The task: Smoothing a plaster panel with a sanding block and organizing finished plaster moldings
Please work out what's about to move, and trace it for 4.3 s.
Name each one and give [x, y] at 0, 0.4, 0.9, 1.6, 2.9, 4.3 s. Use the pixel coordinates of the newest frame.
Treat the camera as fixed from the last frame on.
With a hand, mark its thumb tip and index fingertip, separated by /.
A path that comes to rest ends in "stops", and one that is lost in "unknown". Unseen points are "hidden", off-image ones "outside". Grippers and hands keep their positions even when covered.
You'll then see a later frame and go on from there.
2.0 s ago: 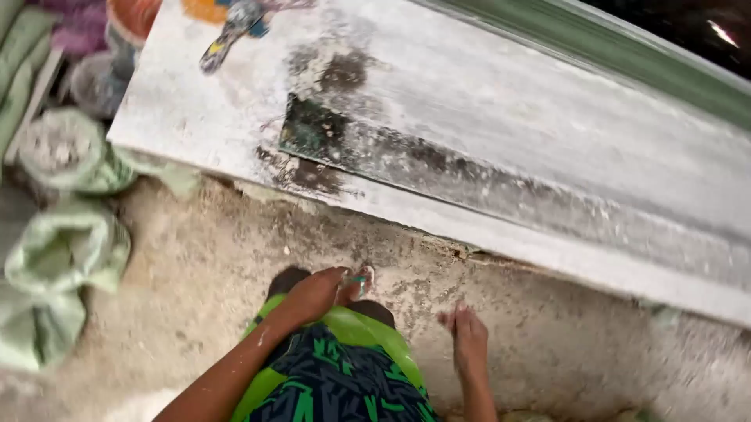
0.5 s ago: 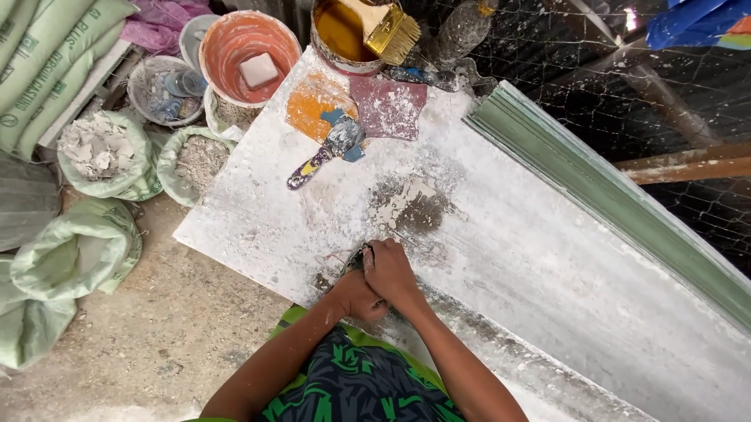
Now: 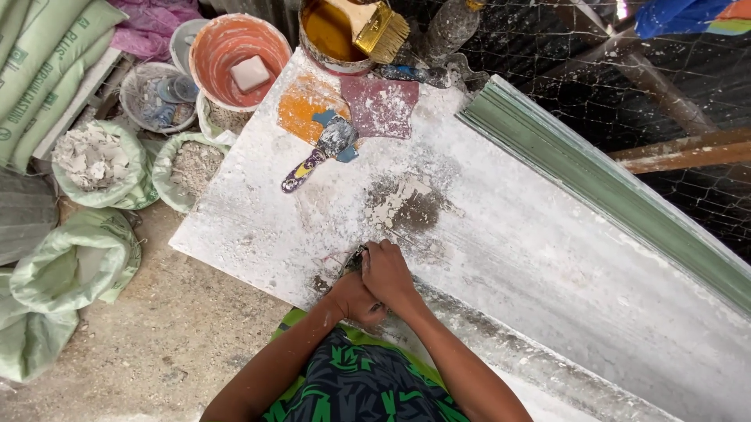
long gray plaster-spattered mold: [528, 366] [540, 363] [548, 357] [553, 357] [506, 344] [545, 367]
left hand: [387, 303]/[373, 305] [389, 292]/[391, 291] [368, 297]/[381, 281] [370, 284]/[383, 275] [391, 296]/[403, 293] [389, 303]/[379, 298]
right hand: [365, 253]/[369, 248] [366, 243]/[369, 245] [375, 235]/[386, 237] [372, 232]/[386, 234] [369, 250]/[373, 256] [372, 247]/[375, 250]

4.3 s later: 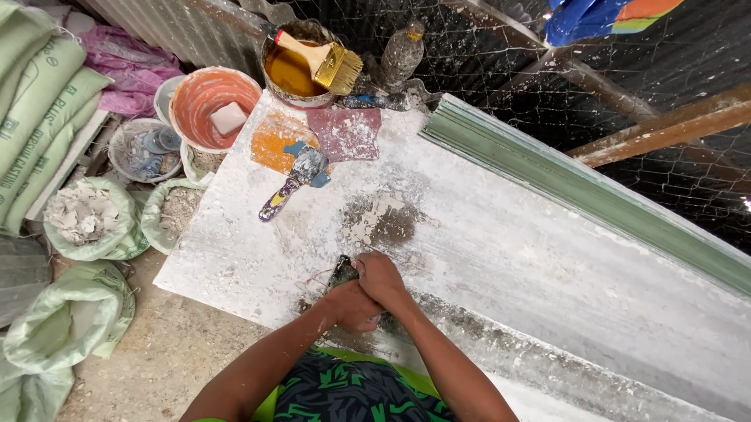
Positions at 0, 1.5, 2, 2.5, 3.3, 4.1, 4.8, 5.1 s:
long gray plaster-spattered mold: [546, 369] [605, 379] [586, 363] [586, 363] [586, 363] [586, 363] outside outside
left hand: [379, 319]/[369, 316] [363, 313]/[393, 307] unknown
right hand: [356, 265]/[359, 268] [447, 287]/[444, 293] outside outside outside outside outside outside

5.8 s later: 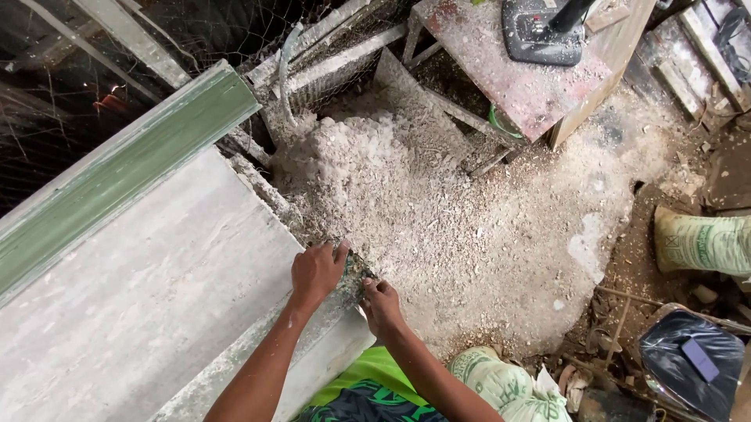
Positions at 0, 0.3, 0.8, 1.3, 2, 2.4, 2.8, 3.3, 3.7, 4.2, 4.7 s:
long gray plaster-spattered mold: [235, 366] [234, 363] [228, 362] [225, 369] [230, 383] [232, 393] [229, 387] [219, 393] [219, 384] stops
left hand: [345, 245]/[334, 262] [348, 215]/[349, 210] [353, 221]/[357, 217] [358, 224]/[359, 221] [352, 252]/[344, 254] [362, 259]/[350, 264] [360, 245]/[345, 261] [350, 237]/[345, 251] [349, 230]/[350, 222] stops

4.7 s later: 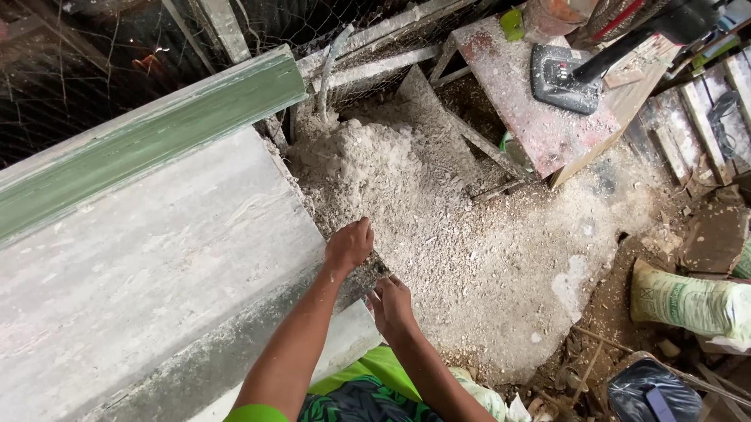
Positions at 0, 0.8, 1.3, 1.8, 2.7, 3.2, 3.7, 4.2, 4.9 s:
long gray plaster-spattered mold: [211, 363] [142, 419] outside outside outside outside outside outside outside
left hand: [369, 228]/[368, 220] [242, 301]/[235, 288] outside/[93, 421] outside outside outside outside outside outside
right hand: [378, 285]/[380, 277] [387, 279]/[383, 278] [235, 315]/[228, 299] [201, 339]/[234, 324] [140, 383]/[165, 359] outside/[89, 410] outside/[96, 415] outside/[96, 418] outside/[117, 403]

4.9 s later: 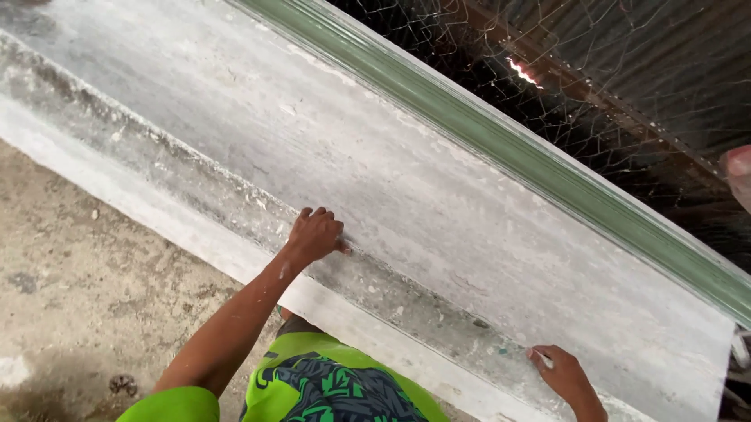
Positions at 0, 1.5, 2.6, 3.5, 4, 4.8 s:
long gray plaster-spattered mold: [340, 270] [276, 237] [301, 255] [388, 118] [404, 112] [418, 121]
left hand: [347, 250]/[334, 233] [230, 180]/[223, 175] [206, 170]/[202, 163] [319, 47]/[309, 36] [328, 48]/[321, 38] [318, 56]/[314, 23]
right hand: [528, 352]/[530, 352] [431, 302]/[425, 296] [439, 315]/[429, 299] [521, 171]/[523, 172] [504, 153]/[509, 156] [427, 276]/[430, 270]

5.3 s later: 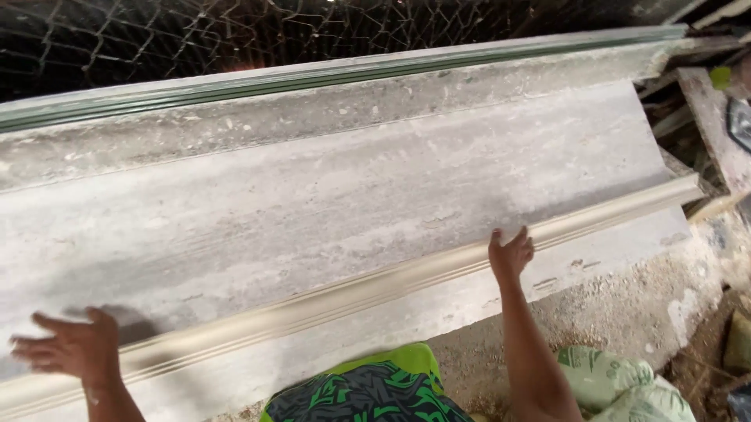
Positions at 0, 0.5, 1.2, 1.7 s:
long cream plaster molding: [329, 305] [311, 308] [312, 325] [310, 329]
left hand: [89, 307]/[37, 312] [86, 367]/[13, 373] [62, 394]/outside [18, 413]/outside
right hand: [496, 231]/[525, 227] [495, 231]/[531, 232] [516, 246]/[534, 244] [524, 253]/[543, 256]

